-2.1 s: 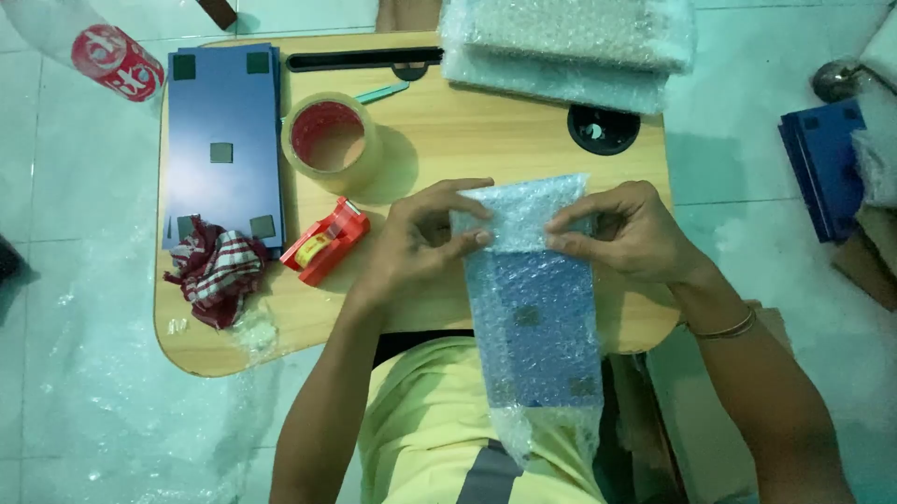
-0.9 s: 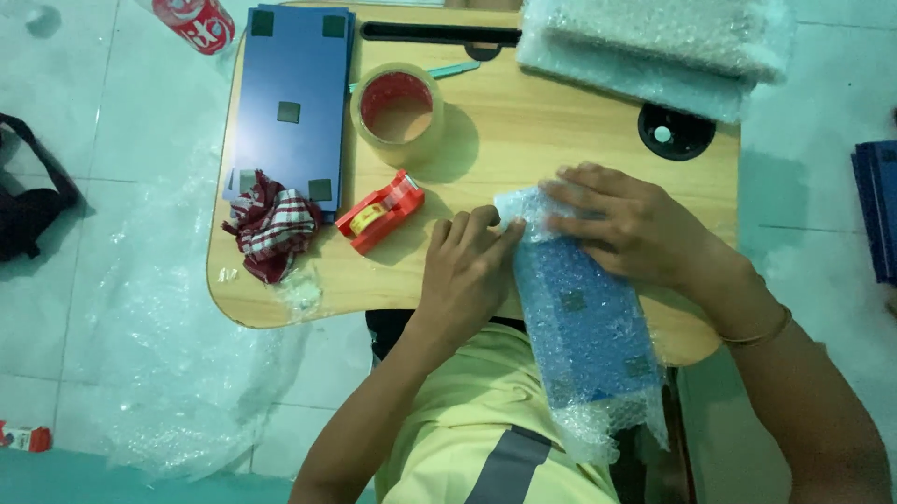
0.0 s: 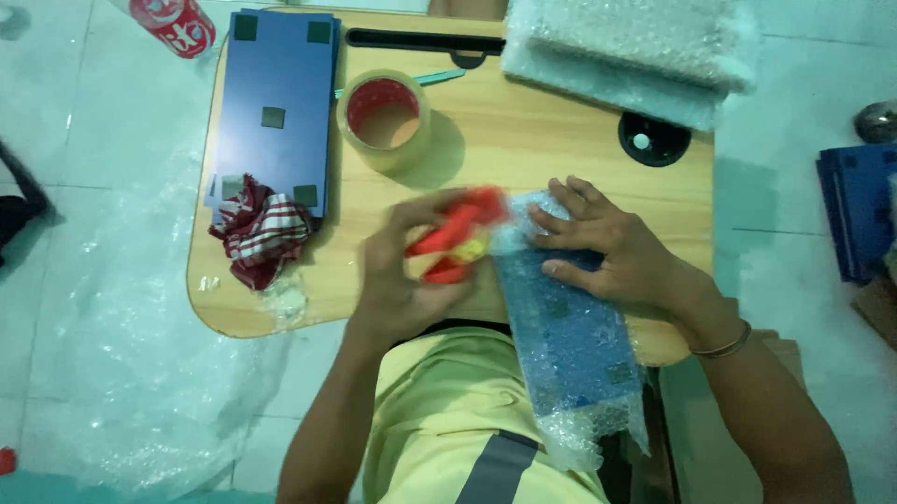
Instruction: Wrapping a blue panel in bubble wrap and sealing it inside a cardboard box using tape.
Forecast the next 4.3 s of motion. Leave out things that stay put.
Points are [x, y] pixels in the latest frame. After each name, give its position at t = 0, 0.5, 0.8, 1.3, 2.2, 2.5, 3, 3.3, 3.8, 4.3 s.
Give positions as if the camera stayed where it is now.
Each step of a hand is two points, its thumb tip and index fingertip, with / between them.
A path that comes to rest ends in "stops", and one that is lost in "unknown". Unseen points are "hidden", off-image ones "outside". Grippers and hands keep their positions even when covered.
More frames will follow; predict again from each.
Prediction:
red tape dispenser: [457, 235] [540, 235] [529, 229] [525, 232] [521, 222] [519, 219] [519, 220] stops
left hand: [480, 261]/[449, 217] [525, 262]/[516, 207] [519, 257]/[509, 203] [515, 251]/[510, 206] [505, 239]/[498, 193] [498, 235]/[493, 189] [496, 241]/[490, 197] [503, 246]/[497, 198] stops
right hand: [546, 272]/[531, 247] [581, 266]/[571, 242] [581, 222]/[568, 196] [565, 242]/[569, 245] [590, 236]/[601, 256] [600, 240]/[613, 254] [587, 233]/[609, 253] stops

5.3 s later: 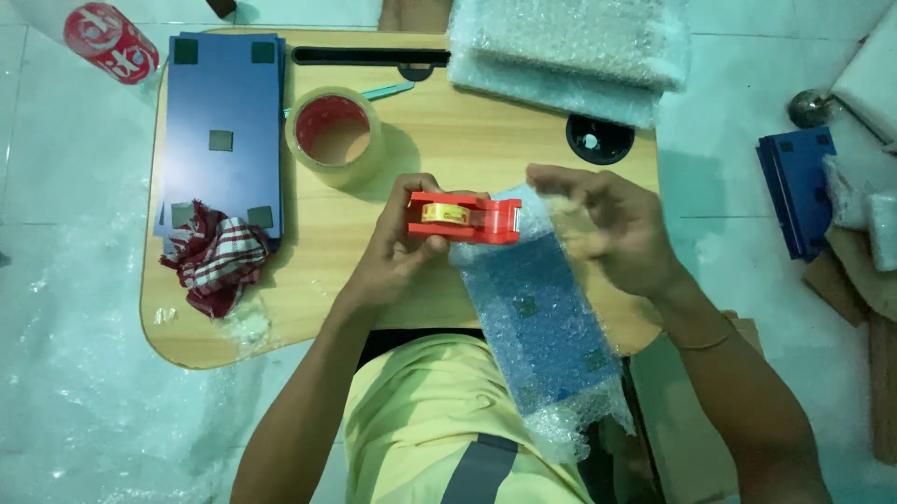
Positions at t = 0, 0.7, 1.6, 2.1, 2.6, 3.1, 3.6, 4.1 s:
blue panel in bubble wrap: [535, 316] [541, 319] [554, 318] [516, 327] [511, 321] stops
red tape dispenser: [464, 217] [350, 238] [351, 214] stops
left hand: [439, 240]/[433, 198] [372, 258]/[315, 217] [489, 183]/[490, 188] [487, 310]/[485, 246] [449, 291]/[480, 257] [463, 273]/[469, 238] [467, 266]/[477, 258] [471, 279]/[483, 264]
right hand: [583, 248]/[575, 217] [515, 275]/[529, 220] [527, 274]/[573, 158] [511, 273]/[510, 214] [511, 267]/[486, 228] [506, 273]/[483, 226] [507, 269]/[485, 223] [512, 274]/[521, 241]

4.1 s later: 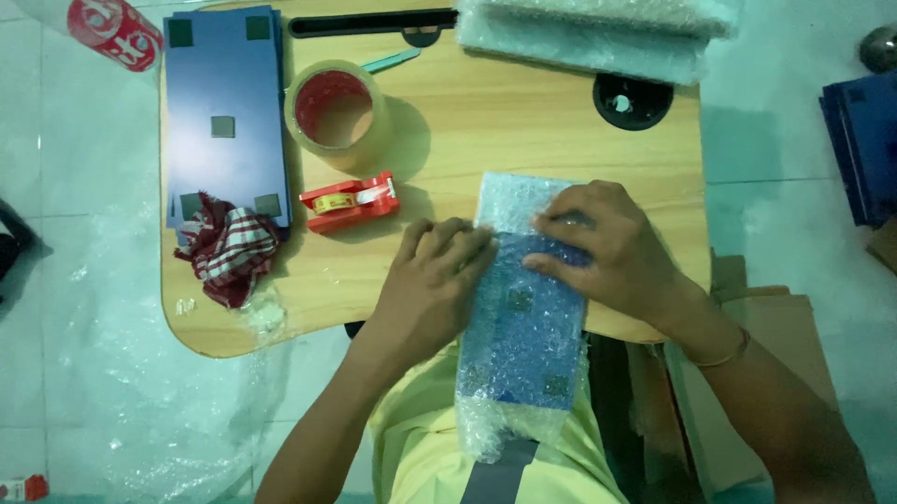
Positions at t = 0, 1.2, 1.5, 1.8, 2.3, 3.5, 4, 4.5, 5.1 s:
blue panel in bubble wrap: [524, 312] [532, 332] [530, 324] stops
red tape dispenser: [349, 202] [349, 202] [345, 225] [403, 233] [404, 237] [429, 248] [432, 249] [431, 253] [432, 259]
left hand: [482, 270]/[495, 252] [428, 331]/[442, 243] [360, 247]/[295, 181] [397, 257]/[377, 205] [399, 255]/[386, 216] [419, 269]/[400, 222] [421, 273]/[406, 226] [423, 279]/[406, 230] [422, 285]/[407, 233]
right hand: [527, 262]/[536, 225] [526, 280]/[533, 250] [544, 256]/[554, 239] [426, 244]/[413, 202] [434, 251]/[443, 241] [491, 253]/[505, 255] [494, 256]/[507, 257] [492, 261]/[505, 260] [494, 268]/[508, 264]

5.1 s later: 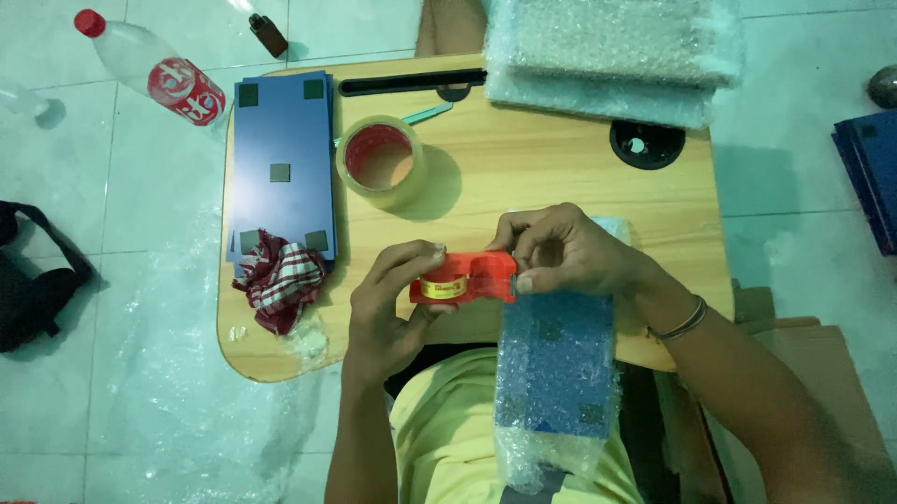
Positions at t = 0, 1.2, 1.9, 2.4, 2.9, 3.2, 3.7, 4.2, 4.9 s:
red tape dispenser: [462, 279] [387, 252] [397, 252] stops
left hand: [453, 301]/[441, 253] [390, 268]/[368, 232] [514, 282]/[525, 302] [522, 236]/[524, 261] [608, 246]/[608, 249] [608, 274]/[602, 281] [599, 284]/[603, 280] [576, 326]/[611, 304] [552, 332]/[586, 290]
right hand: [519, 286]/[532, 283] [523, 271]/[515, 262] [539, 301]/[519, 304] [608, 259]/[585, 189] [591, 287]/[600, 244] [599, 281]/[605, 240] [600, 286]/[608, 225] [600, 296]/[607, 228] [599, 299]/[609, 228]

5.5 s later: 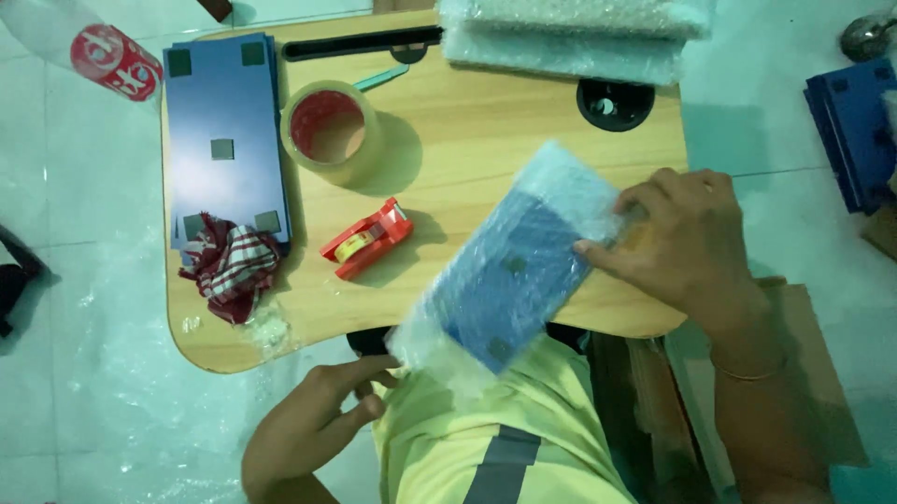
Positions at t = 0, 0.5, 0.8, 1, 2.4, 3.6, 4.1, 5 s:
blue panel in bubble wrap: [510, 273] [508, 250] [496, 242] [497, 245] [525, 329] [533, 309] [528, 310] [540, 314]
left hand: [376, 403]/[398, 365] [441, 355]/[444, 333] [430, 319]/[435, 320] [430, 313]/[434, 316] [423, 280]/[466, 270] [432, 281]/[473, 270] [435, 283]/[477, 274] [481, 261]/[484, 236]
right hand: [583, 246]/[625, 212] [601, 258]/[642, 216] [527, 225]/[561, 174] [432, 224]/[430, 176] [543, 261]/[515, 267] [603, 284]/[579, 303] [545, 231]/[523, 190] [555, 240]/[513, 213]

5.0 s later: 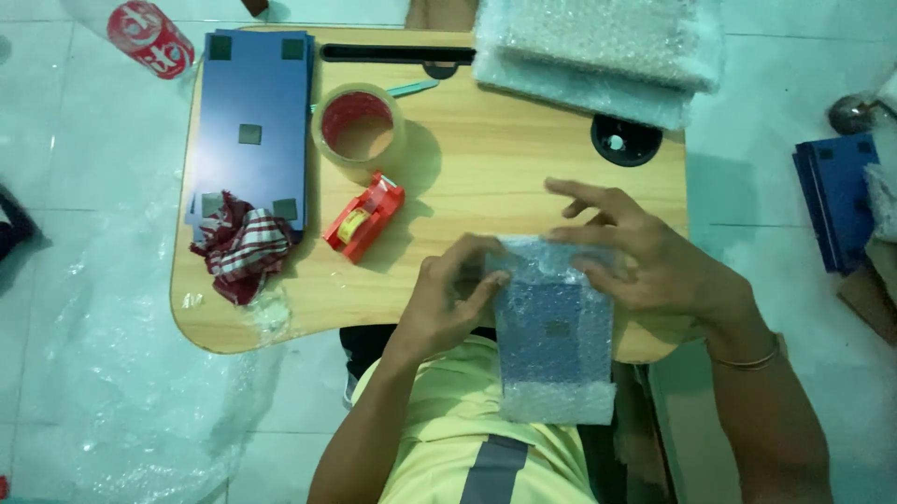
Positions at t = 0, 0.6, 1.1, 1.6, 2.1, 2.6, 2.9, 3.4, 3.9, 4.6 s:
blue panel in bubble wrap: [555, 332] [562, 345] [563, 357] [563, 360] [557, 364] [565, 362] stops
red tape dispenser: [364, 217] [364, 217] [364, 217] [364, 217] [534, 285] [538, 299] [538, 306] stops
left hand: [502, 275]/[509, 252] [501, 277]/[510, 246] [515, 352]/[512, 268] [386, 259]/[332, 211] [510, 323]/[503, 264] [517, 341]/[506, 275] [516, 337]/[513, 275] [510, 332]/[512, 278] [509, 330]/[507, 277] [514, 336]/[514, 280]
right hand: [577, 262]/[542, 233] [582, 265]/[530, 260] [575, 278]/[515, 269] [587, 287]/[511, 281] [580, 301]/[524, 286] [603, 252]/[589, 237] [562, 314]/[559, 287] [586, 305]/[599, 320] [621, 307]/[642, 328] [594, 311]/[633, 330]

